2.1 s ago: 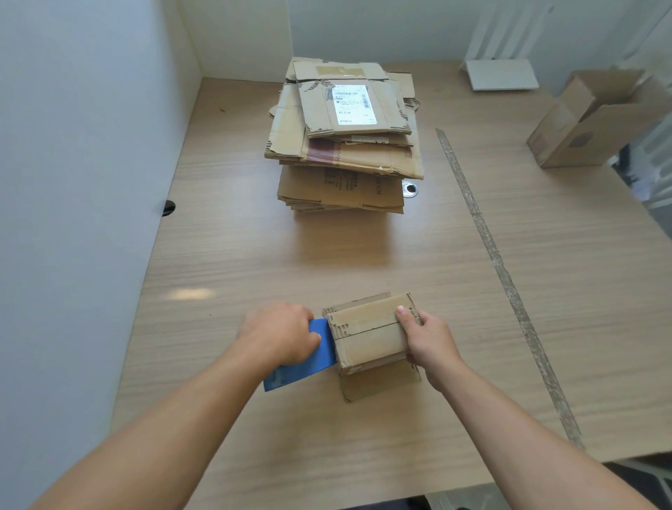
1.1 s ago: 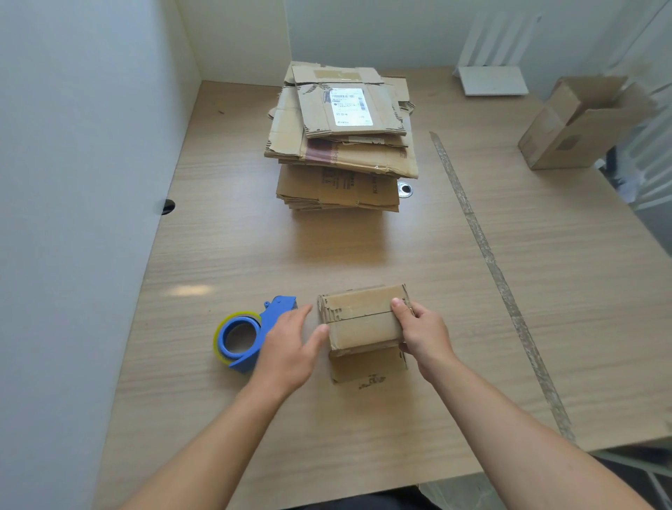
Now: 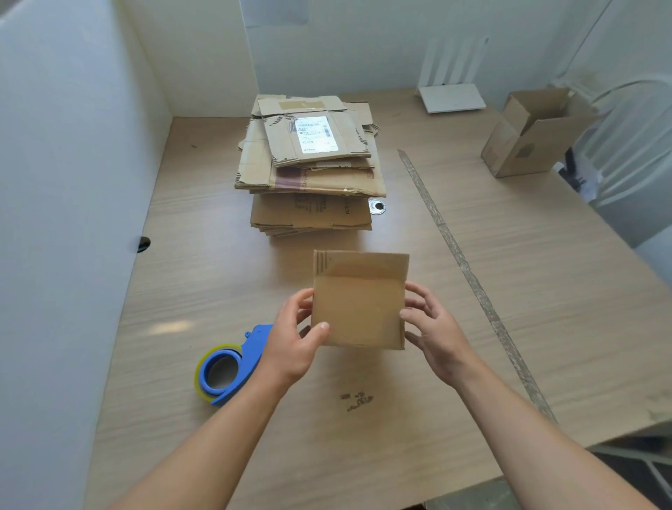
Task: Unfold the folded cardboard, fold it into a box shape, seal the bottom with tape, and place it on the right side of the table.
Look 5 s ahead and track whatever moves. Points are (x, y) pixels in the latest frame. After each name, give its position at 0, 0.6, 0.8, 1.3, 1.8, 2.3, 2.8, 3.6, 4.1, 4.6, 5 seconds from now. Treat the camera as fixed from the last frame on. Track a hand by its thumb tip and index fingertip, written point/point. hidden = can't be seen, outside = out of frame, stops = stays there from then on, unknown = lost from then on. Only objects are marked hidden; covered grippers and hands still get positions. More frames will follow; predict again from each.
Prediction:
small brown cardboard box: (359, 301) (370, 304) (370, 304) (373, 303) (372, 298) (401, 292) (464, 186) (409, 102) stops
larger cardboard box with dark stamp: (536, 132) (536, 132) (536, 132) (536, 132) (536, 132) (536, 132) (536, 132) (536, 132) (536, 132) (531, 131) (485, 104)
left hand: (326, 324)/(320, 293) (335, 321)/(333, 302) (351, 305)/(337, 285) (310, 309)/(321, 288) (316, 301)/(325, 279) (354, 280)/(351, 264) (424, 188)/(419, 176) (406, 109)/(397, 102) (441, 94)/(432, 90) (498, 115)/(487, 106) (461, 114)/(452, 107)
right hand: (398, 311)/(397, 287) (384, 324)/(379, 314) (386, 309)/(400, 284) (437, 307)/(429, 281) (348, 330)/(355, 321) (387, 332)/(391, 314) (456, 215)/(452, 202) (408, 118)/(406, 115) (491, 75)/(485, 71) (542, 128)/(532, 128) (496, 105)/(489, 102)

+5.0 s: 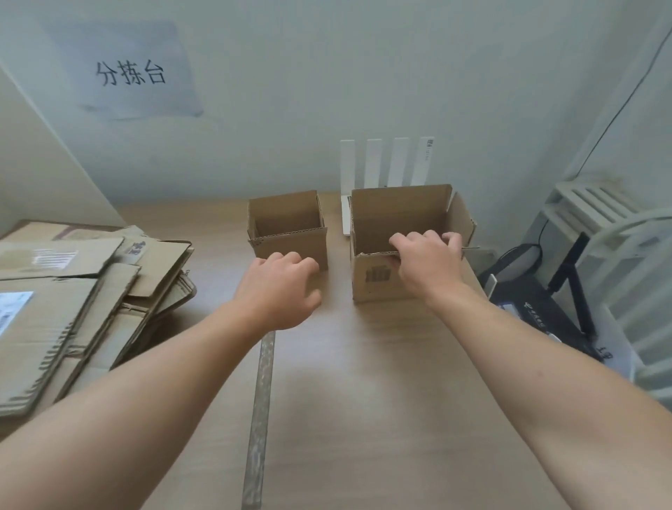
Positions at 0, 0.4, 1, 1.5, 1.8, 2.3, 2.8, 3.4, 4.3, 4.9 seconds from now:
larger cardboard box with dark stamp: (407, 244) (384, 219) stops
cardboard box with white shipping label: (37, 321) (37, 321) (37, 321) (37, 321) (37, 321) (37, 321) (37, 321) outside outside outside
left hand: (319, 285)/(316, 265) (309, 264)/(305, 246) (298, 261)/(292, 246) (191, 296)/(190, 271) outside unknown
right hand: (410, 257)/(399, 250) (384, 228)/(371, 221) (355, 229)/(364, 210) (304, 275)/(323, 263) outside/(81, 435) outside outside outside unknown

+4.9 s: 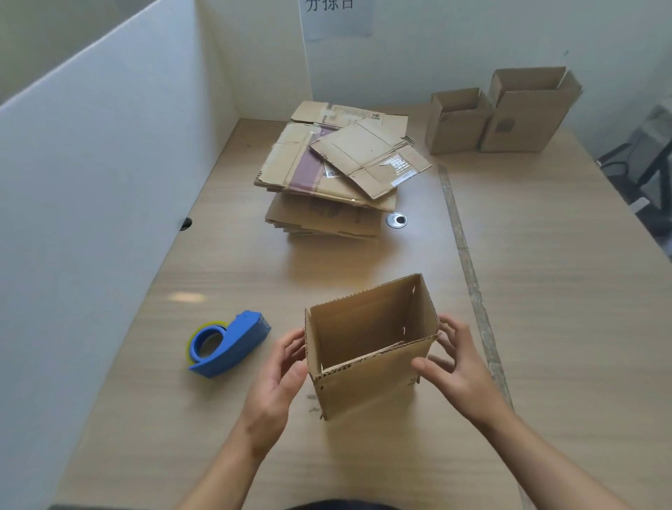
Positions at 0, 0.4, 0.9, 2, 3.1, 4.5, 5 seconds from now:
blue tape dispenser: (228, 344) (228, 344) (228, 344) (228, 344) (318, 336) (345, 343) (345, 342)
cardboard box with white shipping label: (369, 345) (362, 333) (361, 338) (358, 349) (373, 346) (392, 349) (386, 349)
left hand: (315, 360)/(310, 331) (319, 353)/(328, 333) (331, 343)/(296, 290) (296, 333)/(292, 316) (315, 368)/(344, 321) (348, 362)/(371, 328) (348, 362)/(372, 328)
right hand: (411, 363)/(428, 315) (403, 365)/(403, 320) (395, 345)/(416, 299) (354, 350)/(357, 339) (373, 333)/(366, 301) (433, 333)/(443, 339) (412, 337)/(416, 345)

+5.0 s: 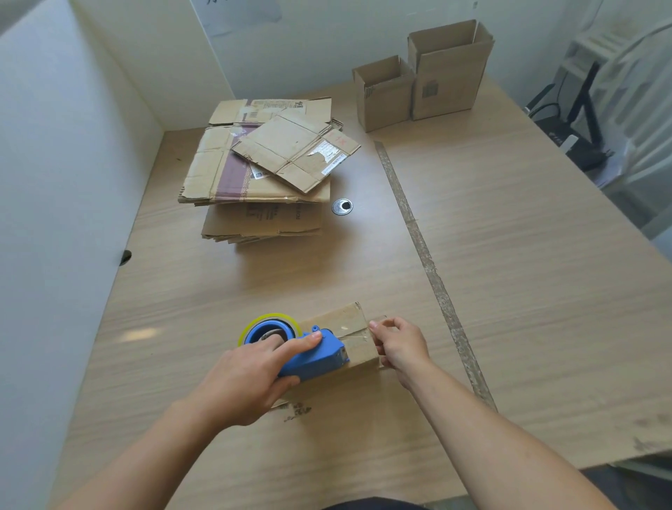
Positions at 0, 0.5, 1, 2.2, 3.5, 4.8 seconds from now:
blue tape dispenser: (294, 348) (294, 348) (294, 349) (223, 351) (187, 370) (245, 369)
cardboard box with white shipping label: (338, 345) (338, 346) (336, 347) (305, 339) (246, 339) (247, 349)
left hand: (301, 368)/(310, 331) (300, 369)/(310, 329) (300, 370)/(311, 330) (222, 349)/(258, 311) (186, 358)/(215, 346) (245, 349)/(253, 345)
right hand: (371, 324)/(375, 331) (373, 321)/(366, 321) (357, 375)/(339, 295) (341, 359)/(315, 321) (342, 365)/(304, 327) (349, 367)/(309, 329)

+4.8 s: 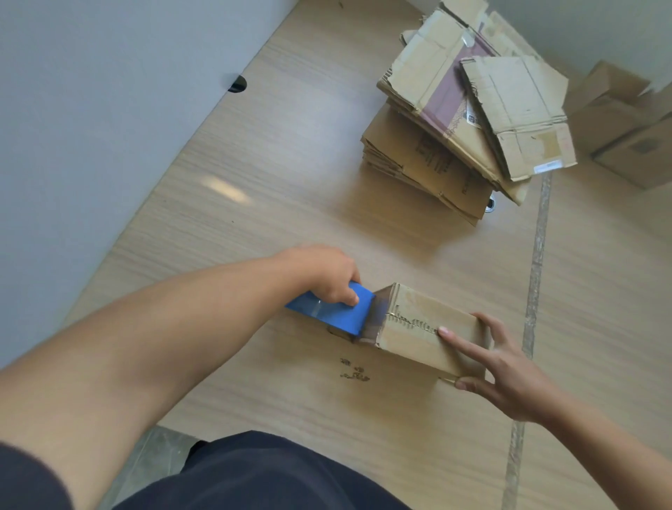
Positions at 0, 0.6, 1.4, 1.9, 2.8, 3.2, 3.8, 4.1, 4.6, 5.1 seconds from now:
blue tape dispenser: (332, 307) (328, 269) (271, 271) (273, 276) stops
cardboard box with white shipping label: (422, 333) (427, 338) (416, 335) (429, 333) (428, 319) (428, 321) (435, 332) (435, 334) (436, 332) (440, 346)
left hand: (358, 297)/(355, 291) (369, 306)/(383, 283) (320, 290)/(309, 257) (409, 297)/(386, 288) (414, 302)/(396, 301) (398, 292)/(388, 312) (435, 324)/(407, 316) (425, 323)/(403, 321) (447, 333)/(404, 311) (402, 324)/(412, 318)
right hand: (453, 383)/(444, 329) (451, 380)/(446, 328) (444, 348)/(482, 312) (453, 334)/(458, 324) (451, 320)/(455, 329) (472, 331)/(454, 332) (457, 324)/(471, 333) (464, 329)/(471, 336) (454, 332)/(469, 335) (490, 357)/(482, 338)

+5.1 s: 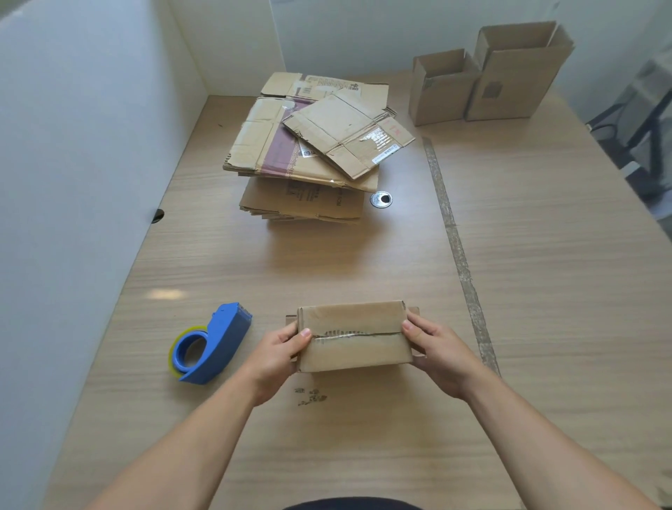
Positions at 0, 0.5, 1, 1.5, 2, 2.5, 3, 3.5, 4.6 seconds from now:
cardboard box with white shipping label: (353, 336) (371, 330) (369, 334) (365, 341) (363, 348) (367, 348) (364, 350) (361, 349) (636, 179)
left hand: (309, 333)/(322, 324) (331, 305)/(324, 286) (305, 330)/(299, 317) (329, 378)/(329, 339) (332, 394)/(335, 376) (339, 396)/(341, 379) (323, 369)/(324, 362) (290, 380)/(297, 366) (550, 182)/(547, 166)
right hand: (401, 326)/(389, 313) (415, 311)/(411, 299) (438, 318)/(431, 296) (388, 326)/(376, 313) (394, 307)/(388, 308) (400, 290)/(404, 277) (364, 359)/(358, 331) (337, 400)/(342, 359) (607, 211)/(606, 189)

